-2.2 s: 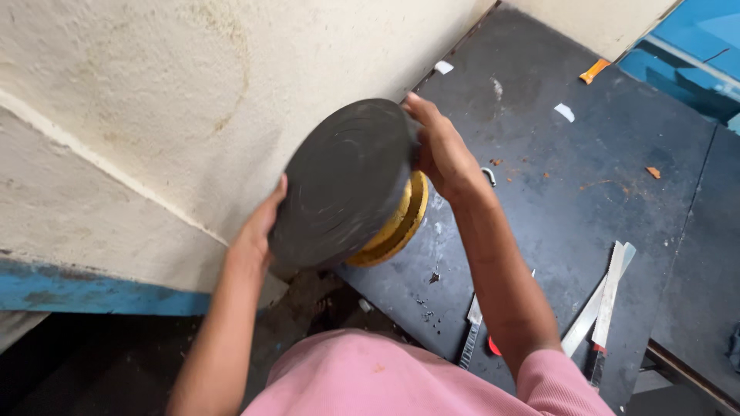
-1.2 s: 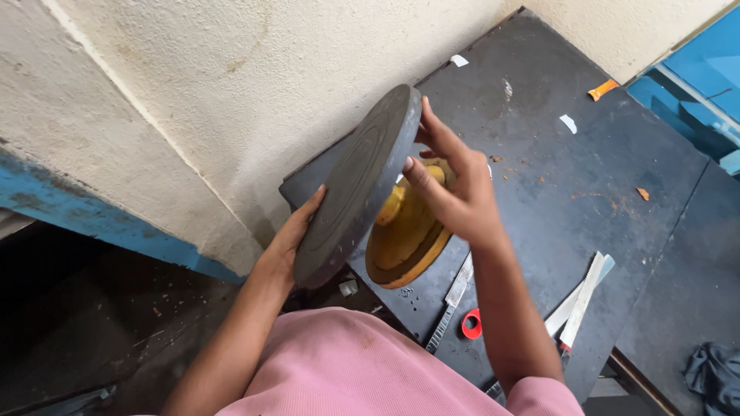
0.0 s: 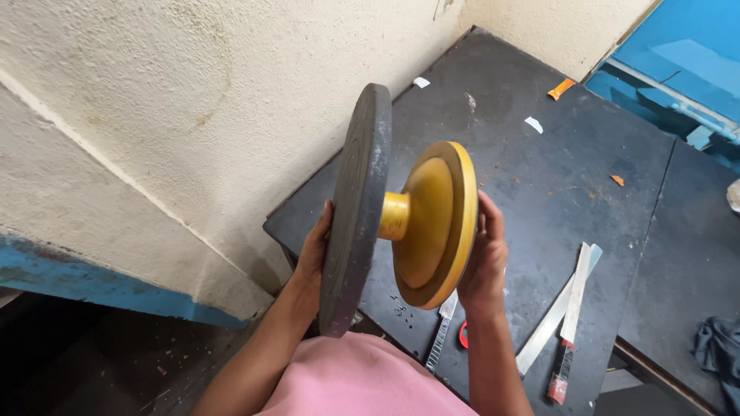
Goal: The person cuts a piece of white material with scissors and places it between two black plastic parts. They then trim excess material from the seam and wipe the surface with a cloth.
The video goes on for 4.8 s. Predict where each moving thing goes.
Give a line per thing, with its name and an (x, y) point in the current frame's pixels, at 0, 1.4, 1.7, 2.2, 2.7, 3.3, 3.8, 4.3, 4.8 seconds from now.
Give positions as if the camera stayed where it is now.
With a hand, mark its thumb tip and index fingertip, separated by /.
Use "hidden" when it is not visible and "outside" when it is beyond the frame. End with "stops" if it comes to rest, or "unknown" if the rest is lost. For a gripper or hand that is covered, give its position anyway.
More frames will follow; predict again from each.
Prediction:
black turntable with yellow base: (391, 215) (365, 189) (368, 171) (368, 158) (361, 150) (354, 143) (353, 146) (352, 146) (359, 155)
red-handled scissors: (464, 333) (464, 333) (464, 333) (488, 310) (490, 312) (457, 281) (363, 198) (361, 194) (361, 189)
left hand: (326, 203)/(364, 214) (321, 249)/(346, 267) (347, 201)/(314, 154) (344, 182)/(328, 118) (343, 176)/(325, 110) (337, 169)/(312, 108) (341, 180)/(306, 120) (345, 189)/(307, 130) (352, 206)/(318, 148)
right hand: (497, 249)/(475, 192) (387, 213)/(415, 175) (384, 189)/(418, 145) (461, 334)/(481, 315) (480, 344)/(499, 322) (444, 318)/(466, 285) (361, 247)/(373, 211) (363, 255)/(372, 207) (351, 241)/(370, 205)

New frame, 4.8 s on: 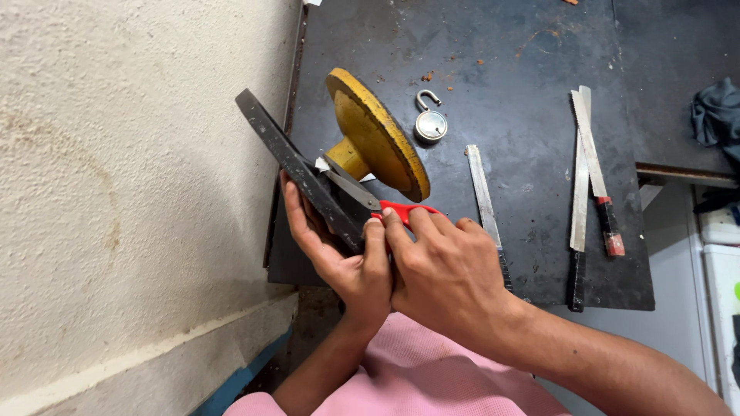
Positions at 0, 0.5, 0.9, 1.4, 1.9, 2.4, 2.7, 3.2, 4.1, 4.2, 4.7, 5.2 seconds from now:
black turntable with yellow base: (341, 161) (343, 165) (356, 172) (359, 176) (354, 180) (350, 188) (341, 187) (350, 183) (360, 179) (362, 175) stops
red-handled scissors: (380, 207) (383, 216) (393, 223) (400, 230) (420, 231) (418, 221) (424, 229) (414, 236) (444, 220) (449, 226) (418, 224) (413, 217)
left hand: (371, 221)/(289, 185) (369, 233)/(290, 205) (388, 242)/(323, 228) (399, 263)/(327, 254) (386, 266)/(317, 257) (378, 259)/(317, 250) (360, 255)/(295, 248) (370, 253)/(308, 245) (389, 243)/(336, 238) (390, 241)/(336, 235) (359, 220)/(302, 205) (378, 229)/(324, 218)
right hand: (399, 262)/(394, 212) (406, 273)/(394, 228) (422, 277)/(407, 238) (439, 295)/(415, 253) (444, 277)/(429, 236) (438, 252)/(423, 222) (439, 260)/(425, 230) (421, 261)/(413, 232) (454, 256)/(439, 228) (465, 261)/(449, 231) (423, 247)/(413, 222) (426, 247)/(410, 214)

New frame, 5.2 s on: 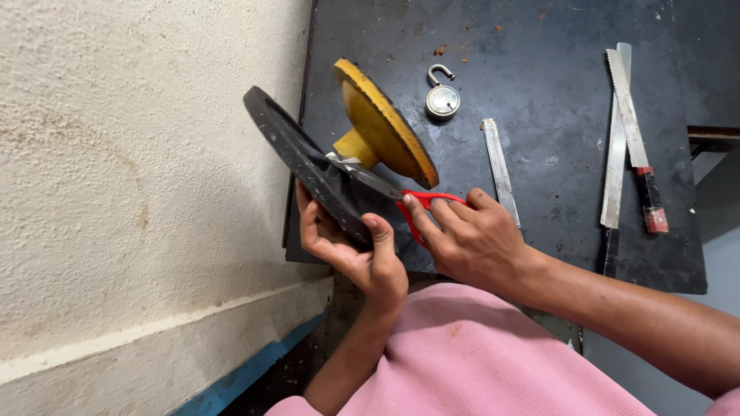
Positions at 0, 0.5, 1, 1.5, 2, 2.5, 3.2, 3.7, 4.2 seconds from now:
black turntable with yellow base: (351, 150) (348, 155) (351, 157) (351, 154) (354, 155) (366, 155) (371, 157) (388, 159) (381, 160)
red-handled scissors: (401, 196) (407, 213) (409, 215) (407, 209) (405, 206) (411, 196) (406, 194) (432, 202) (430, 220)
left hand: (372, 210)/(316, 200) (377, 217)/(322, 210) (380, 217)/(326, 209) (383, 215)/(327, 208) (382, 222)/(328, 216) (402, 233)/(352, 225) (426, 249)/(366, 239) (431, 253)/(383, 245) (404, 246)/(351, 234)
right hand: (428, 228)/(411, 195) (442, 252)/(422, 212) (447, 247)/(425, 216) (438, 249)/(421, 214) (439, 254)/(417, 212) (440, 246)/(426, 203) (441, 258)/(451, 238) (473, 252)/(457, 216) (466, 267)/(441, 224)

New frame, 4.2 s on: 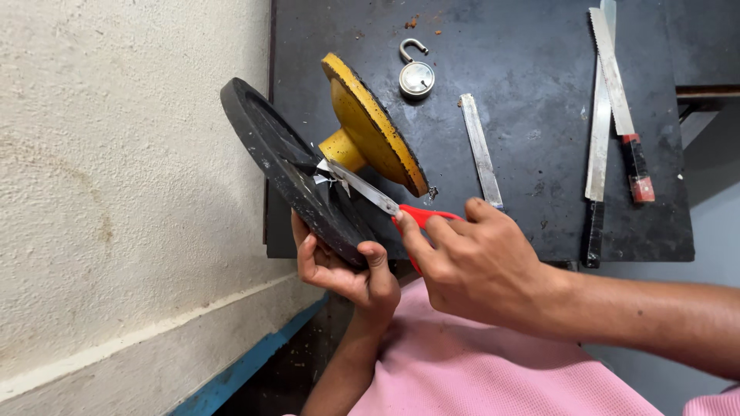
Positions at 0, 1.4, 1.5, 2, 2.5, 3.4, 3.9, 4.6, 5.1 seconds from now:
black turntable with yellow base: (340, 153) (350, 158) (362, 154) (387, 132) (444, 177) (384, 216) (368, 212) stops
red-handled scissors: (398, 211) (403, 215) (412, 209) (422, 185) (446, 225) (459, 246) (458, 239) (449, 236) (451, 232)
left hand: (371, 241)/(315, 233) (403, 252)/(336, 232) (392, 270)/(309, 216) (357, 2)/(345, 31) (405, 146)/(393, 161) (361, 222)/(357, 208) (344, 215)/(334, 209) stops
right hand: (438, 257)/(409, 215) (433, 257)/(413, 215) (439, 248)/(418, 208) (435, 231)/(427, 190) (474, 256)/(458, 236) (499, 261)/(470, 244) (492, 254)/(466, 236) (500, 244)/(464, 236) (501, 249)/(464, 233)

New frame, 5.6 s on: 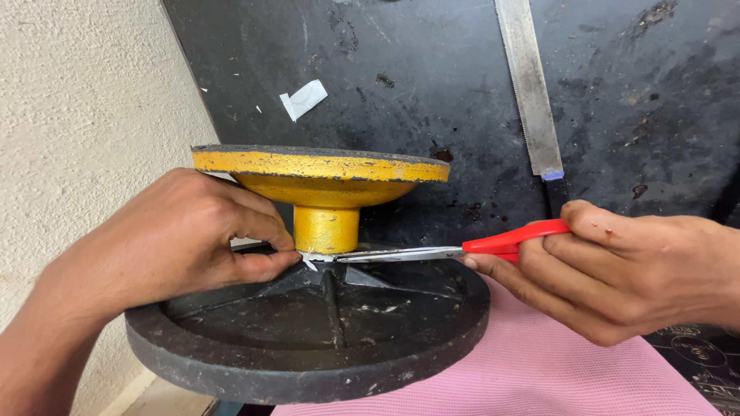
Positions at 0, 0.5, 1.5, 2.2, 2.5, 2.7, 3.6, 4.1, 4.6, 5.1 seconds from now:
red-handled scissors: (464, 250) (453, 256) (462, 253) (453, 254) (451, 255) (441, 255) (457, 240) (455, 231) (457, 224) (464, 237)
left hand: (283, 269)/(281, 252) (280, 270)/(281, 252) (279, 276)/(276, 256) (281, 271)/(278, 252) (277, 272)/(279, 254) (280, 273)/(278, 256) (285, 277)/(288, 264) (291, 276)/(296, 262) (297, 279)/(302, 267) (297, 278)/(302, 266)
right hand: (529, 254)/(482, 252) (546, 281)/(487, 265) (559, 283)/(503, 270) (548, 273)/(499, 258) (535, 288)/(488, 263) (513, 286)/(480, 260) (559, 237)/(505, 255) (523, 249)/(480, 251) (527, 215)/(459, 233) (564, 195)/(484, 221)

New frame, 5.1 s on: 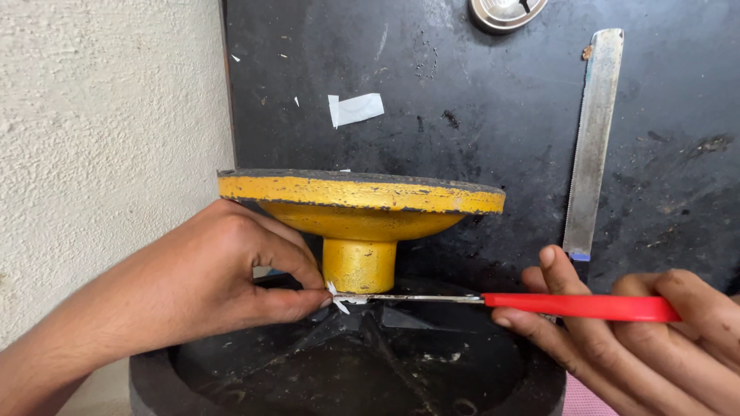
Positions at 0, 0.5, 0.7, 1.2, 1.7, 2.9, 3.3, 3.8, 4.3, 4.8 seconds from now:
black turntable with yellow base: (358, 273) (351, 270) (347, 268) (354, 272) (388, 276) (393, 280) (399, 274) (422, 265) (405, 267) (420, 263)
red-handled scissors: (487, 299) (471, 314) (478, 322) (475, 312) (529, 296) (624, 287) (634, 263) (691, 232) (711, 253) outside
left hand: (312, 312)/(314, 296) (301, 302)/(310, 292) (248, 297)/(268, 277) (52, 414)/(191, 302) (274, 386)/(283, 365) (372, 320)/(364, 343) (374, 318)/(382, 325) (404, 314)/(412, 312) (386, 335)/(387, 327) (392, 317)/(390, 288)
right hand: (600, 287)/(510, 288) (578, 316)/(501, 340) (595, 334)/(513, 342) (584, 373)/(509, 335) (644, 319)/(541, 312) outside/(641, 262) outside/(665, 234) outside/(706, 198) outside/(738, 183) outside

